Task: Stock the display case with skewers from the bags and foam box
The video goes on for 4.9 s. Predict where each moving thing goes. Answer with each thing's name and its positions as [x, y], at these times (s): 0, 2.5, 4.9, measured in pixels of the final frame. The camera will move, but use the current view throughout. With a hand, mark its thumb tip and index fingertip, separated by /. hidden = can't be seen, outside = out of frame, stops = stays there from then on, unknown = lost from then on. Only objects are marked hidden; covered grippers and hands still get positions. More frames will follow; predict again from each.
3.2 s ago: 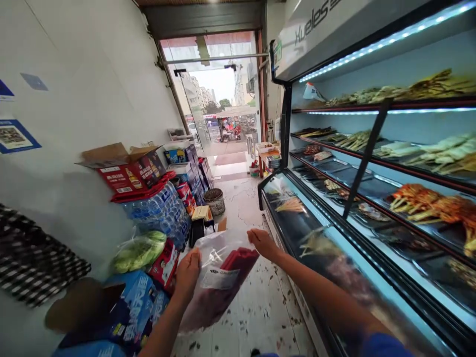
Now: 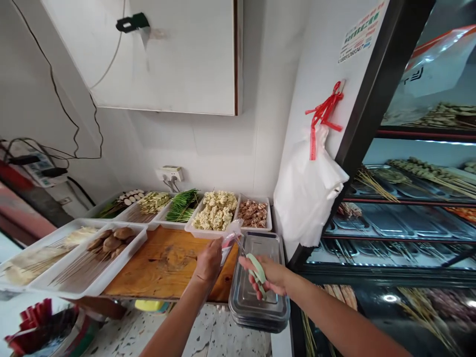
clear plastic skewer bag: [229, 241] outside hidden
green-handled scissors: [254, 268] [274, 266] [274, 266]
sliding glass freezer lid: [368, 317] [368, 317] [378, 322]
left hand: [219, 245]/[223, 239] outside unknown
right hand: [239, 257]/[246, 269] [311, 265]/[308, 270] [340, 340]/[337, 356]

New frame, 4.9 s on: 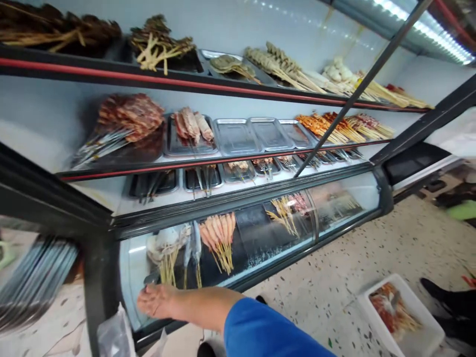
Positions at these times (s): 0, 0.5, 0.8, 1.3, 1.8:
clear plastic skewer bag: hidden hidden hidden [269, 288] [251, 323]
sliding glass freezer lid: [223, 250] [305, 215] [333, 203] [342, 203] [328, 223]
right hand: [147, 300]/[134, 320] [243, 261]/[241, 260] [281, 244]/[276, 242] [298, 238]/[294, 240] [271, 305]/[275, 314]

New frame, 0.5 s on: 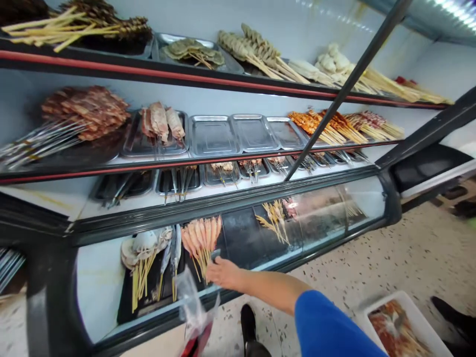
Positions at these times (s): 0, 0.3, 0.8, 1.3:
clear plastic skewer bag: hidden hidden [222, 323] outside
sliding glass freezer lid: [283, 230] [318, 216] [327, 218] [296, 249]
right hand: [211, 278]/[210, 276] [260, 258]/[254, 256] [278, 253]/[274, 256] [214, 352]/outside

